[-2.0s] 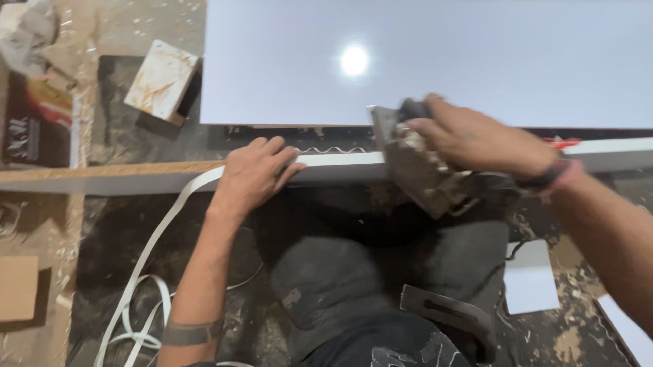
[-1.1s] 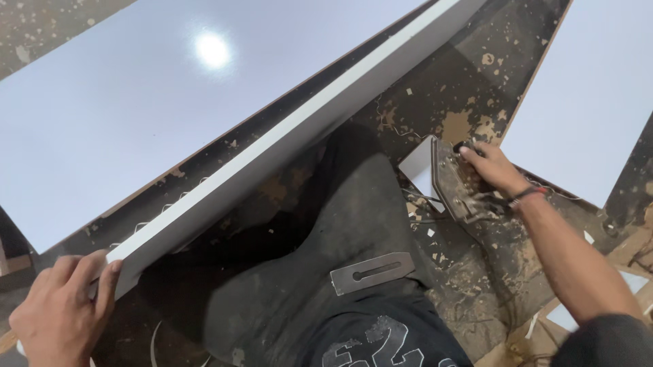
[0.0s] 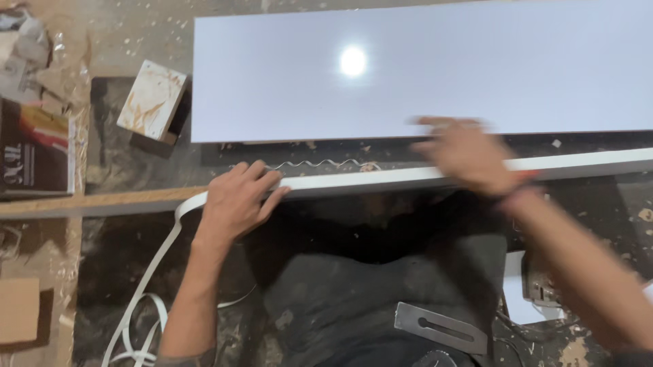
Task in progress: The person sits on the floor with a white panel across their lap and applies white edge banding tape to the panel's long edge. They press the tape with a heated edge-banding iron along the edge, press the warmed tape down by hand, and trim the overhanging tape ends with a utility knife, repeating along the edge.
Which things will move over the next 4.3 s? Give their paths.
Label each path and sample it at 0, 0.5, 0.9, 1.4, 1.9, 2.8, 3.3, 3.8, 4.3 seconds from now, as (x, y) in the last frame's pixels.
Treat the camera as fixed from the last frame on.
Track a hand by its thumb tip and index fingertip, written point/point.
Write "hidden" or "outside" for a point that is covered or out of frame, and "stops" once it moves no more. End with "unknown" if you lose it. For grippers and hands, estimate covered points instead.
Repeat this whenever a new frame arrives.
long white chipboard panel: (337, 186) (314, 192) (326, 189) (355, 185) (396, 179) (365, 180) (356, 181) (390, 179) (337, 184)
white edge banding tape: (184, 209) (174, 216) (178, 212) (183, 208) (183, 208) (198, 196) stops
left hand: (286, 190)/(274, 180) (285, 190)/(271, 185) (286, 189)/(273, 183) (285, 187)/(273, 180) (285, 186)/(273, 179) (523, 186)/(528, 126) (340, 189)/(328, 168) (377, 190)/(377, 153) (429, 180)/(436, 149)
right hand: (421, 153)/(419, 147) (438, 143)/(444, 142) (391, 158)/(371, 150) (525, 120)/(524, 126) (295, 195)/(284, 153) (584, 127)/(575, 116) (349, 147)/(352, 141) (572, 115)/(565, 128) (540, 133)/(537, 137)

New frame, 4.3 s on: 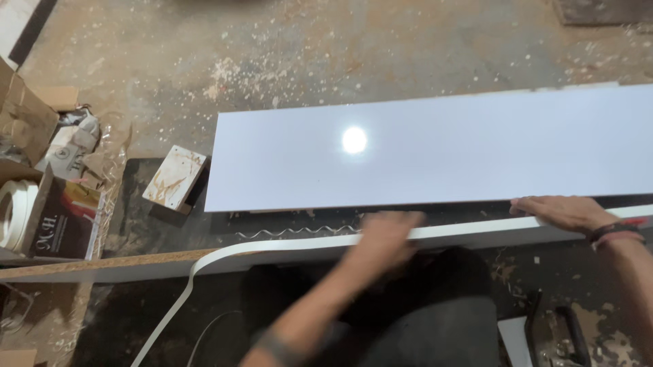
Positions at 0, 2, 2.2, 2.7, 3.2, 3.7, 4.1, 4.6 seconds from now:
metal clothes iron with black handle: (551, 331) (551, 331) (551, 331) (551, 331) (560, 340) (559, 341) (589, 324) (571, 226)
long white chipboard panel: (332, 251) (369, 247) (372, 248) (444, 237) (482, 237) (466, 237) (462, 237) (459, 237)
white edge banding tape: (202, 263) (123, 317) (146, 296) (151, 259) (188, 250) (174, 258) (162, 260) (155, 261)
left hand: (412, 245)/(415, 218) (165, 255)/(167, 243) (169, 257)/(174, 239) (424, 242)/(423, 223) (434, 236)/(429, 222) (430, 238)/(421, 226) stops

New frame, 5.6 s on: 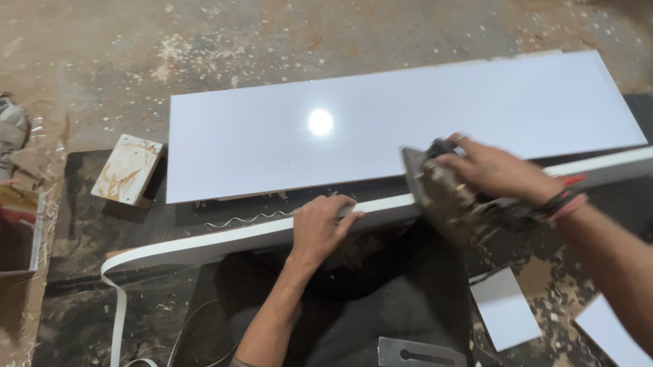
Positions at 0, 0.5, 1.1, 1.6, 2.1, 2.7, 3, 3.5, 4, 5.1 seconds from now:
metal clothes iron with black handle: (446, 194) (536, 174) (354, 214) (435, 196) (544, 180) (318, 223) (307, 225) (318, 224) (513, 185) (360, 216)
long white chipboard panel: (393, 212) (427, 203) (330, 228) (379, 216) (405, 208) (292, 236) (284, 237) (291, 235) (395, 213) (321, 228)
white edge banding tape: (110, 263) (110, 262) (102, 268) (103, 268) (106, 263) (97, 269) stops
left hand: (363, 213)/(350, 204) (361, 211)/(348, 205) (315, 224)/(311, 212) (302, 228)/(297, 216) (301, 224)/(295, 214) (274, 231)/(266, 222) (270, 231)/(259, 224) stops
right hand: (439, 159)/(447, 147) (545, 133)/(551, 137) (349, 178)/(364, 170) (439, 162)/(449, 159) (556, 139)/(566, 142) (305, 187)/(323, 178) (292, 190)/(314, 180) (307, 192)/(326, 178) (516, 147)/(530, 159) (347, 183)/(367, 178)

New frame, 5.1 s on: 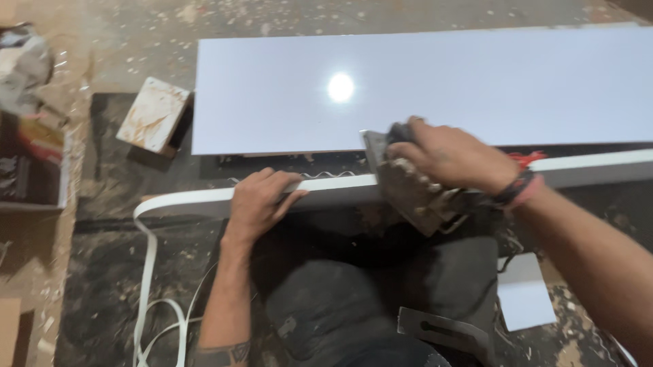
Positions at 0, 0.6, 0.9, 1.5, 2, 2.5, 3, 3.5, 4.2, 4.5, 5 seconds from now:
metal clothes iron with black handle: (410, 181) (611, 294) (561, 329) (535, 276) stops
long white chipboard panel: (362, 191) (473, 181) (442, 178) (486, 174) (442, 176) (415, 187) (471, 177) (446, 177) (448, 184) (452, 177) (468, 176)
white edge banding tape: (142, 208) (167, 205) (202, 192) (180, 192) (158, 197) (147, 209) (148, 204) (156, 198) (153, 206) (155, 199) (156, 197)
left hand: (305, 189)/(298, 179) (290, 196)/(282, 185) (278, 189)/(266, 183) (291, 192)/(284, 183) (306, 189)/(298, 178) (350, 179)/(344, 167) (493, 149)/(470, 140) (325, 142)/(315, 125) (544, 171)/(568, 142) (417, 171)/(438, 138) (303, 194)/(298, 170)
right hand: (398, 146)/(417, 143) (615, 274)/(618, 278) (565, 295)/(565, 303) (639, 168)/(635, 170) (328, 166)/(328, 138) (522, 119)/(509, 121) (540, 119)/(526, 130) (325, 189)/(326, 154) (543, 180)/(556, 131) (537, 182)/(559, 122) (340, 199)/(331, 158)

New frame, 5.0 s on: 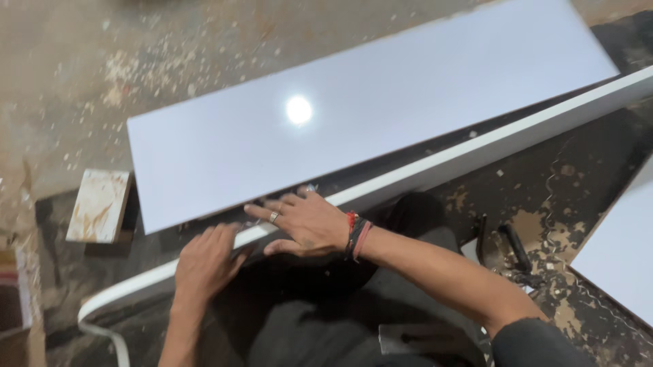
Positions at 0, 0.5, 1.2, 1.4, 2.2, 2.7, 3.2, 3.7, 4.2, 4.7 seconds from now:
metal clothes iron with black handle: (502, 250) (502, 250) (502, 250) (502, 250) (502, 256) (519, 230) (446, 166) (357, 204) (450, 159) (391, 195)
long white chipboard panel: (398, 187) (381, 194) (420, 181) (444, 173) (497, 148) (462, 167) (395, 195) (398, 201) (388, 204) (348, 226)
white edge banding tape: (88, 307) (85, 312) (153, 287) (192, 272) (248, 246) (235, 263) (216, 273) (199, 302) (199, 302) (193, 313)
left hand: (249, 250)/(236, 228) (236, 259)/(216, 250) (244, 262)/(217, 257) (293, 243)/(272, 231) (330, 206)/(321, 196) (334, 214)/(323, 204) (333, 213)/(321, 204) (305, 230)/(295, 222) (302, 230)/(287, 224) (303, 235)/(291, 227)
right hand: (283, 246)/(265, 207) (385, 150)/(383, 142) (442, 195)/(441, 183) (500, 190)/(505, 181) (498, 227)/(500, 224) (529, 206)/(525, 205) (445, 121)/(451, 120) (343, 164)/(355, 159) (449, 117)/(451, 123) (390, 151)/(399, 165)

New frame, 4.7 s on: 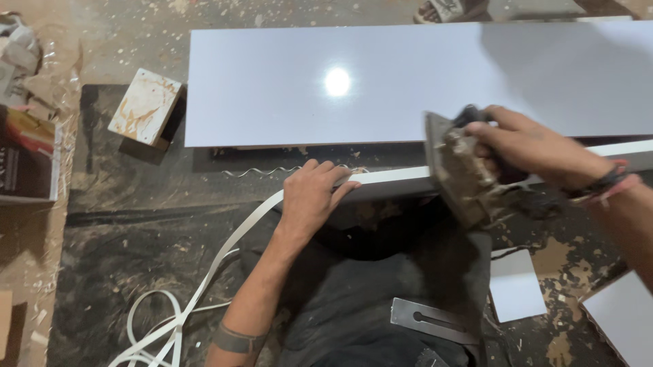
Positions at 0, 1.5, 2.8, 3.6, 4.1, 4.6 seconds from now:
metal clothes iron with black handle: (464, 168) (260, 200) (263, 208) (457, 172) (461, 174) (375, 185)
long white chipboard panel: (418, 183) (384, 188) (386, 211) (402, 184) (411, 187) (432, 187)
white edge banding tape: (253, 216) (239, 224) (244, 255) (187, 303) stops
left hand: (357, 184)/(347, 173) (294, 180)/(293, 181) (250, 196)/(248, 190) (307, 200)/(296, 174) (300, 197)/(295, 183) (297, 193)/(294, 178)
right hand: (476, 124)/(477, 143) (304, 144)/(314, 153) (301, 146)/(316, 160) (482, 130)/(486, 141) (483, 135)/(479, 145) (376, 140)/(383, 156)

